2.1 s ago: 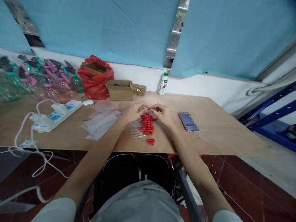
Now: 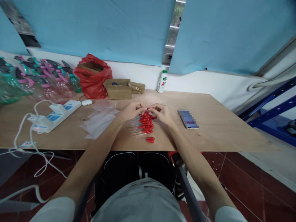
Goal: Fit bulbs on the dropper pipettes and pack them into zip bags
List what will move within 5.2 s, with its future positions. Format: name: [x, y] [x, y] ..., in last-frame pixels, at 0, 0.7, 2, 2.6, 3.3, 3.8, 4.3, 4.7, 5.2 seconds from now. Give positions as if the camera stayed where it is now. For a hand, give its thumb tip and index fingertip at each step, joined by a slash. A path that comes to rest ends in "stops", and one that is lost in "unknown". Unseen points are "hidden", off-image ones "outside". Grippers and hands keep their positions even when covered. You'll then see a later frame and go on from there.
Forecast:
clear glass pipette tube: [143, 109] [144, 107] [143, 101] [141, 103] stops
left hand: [148, 109]/[145, 111] [147, 107]/[145, 110] [132, 92]/[139, 100] [132, 94]/[134, 103] [132, 94]/[134, 103] [131, 94]/[135, 102] [132, 95]/[134, 103] stops
right hand: [149, 109]/[148, 110] [149, 106]/[149, 108] [150, 104]/[152, 103] [150, 105]/[150, 105] [150, 105]/[150, 104] [149, 106]/[149, 103] [149, 107]/[150, 107] [149, 107]/[149, 108] [149, 106]/[149, 105]

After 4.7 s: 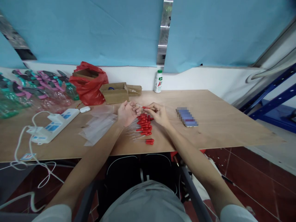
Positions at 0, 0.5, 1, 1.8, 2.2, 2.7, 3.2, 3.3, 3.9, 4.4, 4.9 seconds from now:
red rubber bulb: [146, 107] [145, 106] [145, 109] [144, 114] [143, 114] [143, 114] [143, 114] [143, 114] [143, 114] [143, 114] hidden
clear glass pipette tube: [138, 107] [138, 106] [136, 110] [135, 116] [135, 117] [135, 117] [135, 117] [135, 117] [135, 117] [135, 117] hidden
red rubber bulb: hidden hidden hidden hidden hidden [152, 119] [152, 118] [152, 118] [153, 118] [154, 111] [149, 108]
clear glass pipette tube: hidden hidden hidden hidden hidden [127, 116] [127, 111] [125, 106] [129, 102] [132, 106] [140, 109]
right hand: [145, 110]/[146, 110] [145, 108]/[145, 107] [144, 110]/[144, 109] [140, 116]/[140, 117] [151, 103]/[146, 108] [151, 106]/[148, 110] [151, 113]/[149, 114] [150, 113]/[150, 115] [153, 121]/[150, 120] [153, 114]/[153, 113] [148, 108]/[149, 106]

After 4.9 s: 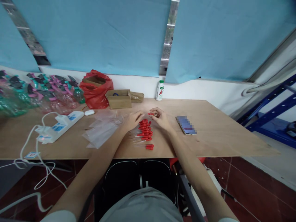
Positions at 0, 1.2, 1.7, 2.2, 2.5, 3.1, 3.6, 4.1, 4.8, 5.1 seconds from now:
left hand: [143, 115]/[144, 116] [144, 117]/[146, 119] [145, 118]/[146, 121] [144, 115]/[144, 119] [144, 116]/[144, 118] [145, 117]/[145, 119] [135, 103]/[141, 109] [133, 107]/[135, 111] stops
right hand: [150, 115]/[151, 113] [147, 118]/[147, 117] [147, 119]/[147, 119] [146, 118]/[146, 117] [147, 117]/[146, 118] [146, 118]/[146, 119] [150, 114]/[149, 114] stops

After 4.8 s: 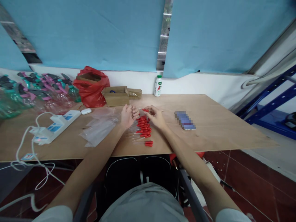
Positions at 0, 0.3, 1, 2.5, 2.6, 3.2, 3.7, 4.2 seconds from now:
red rubber bulb: [145, 110] [146, 110] [145, 111] [147, 110] [145, 112] [141, 117] stops
clear glass pipette tube: [138, 110] [138, 110] [138, 111] [139, 110] [137, 112] [134, 120] stops
left hand: [128, 104]/[132, 108] [129, 104]/[132, 109] [130, 104]/[133, 110] [120, 98]/[129, 106] [119, 100]/[127, 106] [120, 111]/[123, 110] [128, 113]/[126, 114] [130, 116]/[130, 116]
right hand: [144, 112]/[144, 110] [145, 112]/[145, 112] [145, 112]/[146, 112] [147, 110]/[147, 110] [145, 111]/[145, 112] [141, 115]/[138, 116] [145, 111]/[142, 113] [147, 110]/[144, 112]

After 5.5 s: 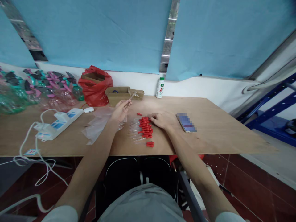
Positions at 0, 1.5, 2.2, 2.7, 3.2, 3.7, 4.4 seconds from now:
clear glass pipette tube: [130, 99] [143, 110] [141, 112] [143, 111] [141, 113] stops
red rubber bulb: [150, 120] [150, 110] [148, 112] [149, 111] [148, 113] [148, 112] [147, 115]
left hand: [129, 101]/[127, 102] [147, 114]/[148, 111] [144, 113]/[145, 113] [143, 112]/[145, 112] [144, 113]/[146, 114] [145, 113]/[146, 112] [145, 114]/[145, 114]
right hand: [149, 117]/[150, 119] [148, 111]/[147, 110] [146, 114]/[146, 114] [148, 111]/[148, 111] [146, 114]/[147, 115] stops

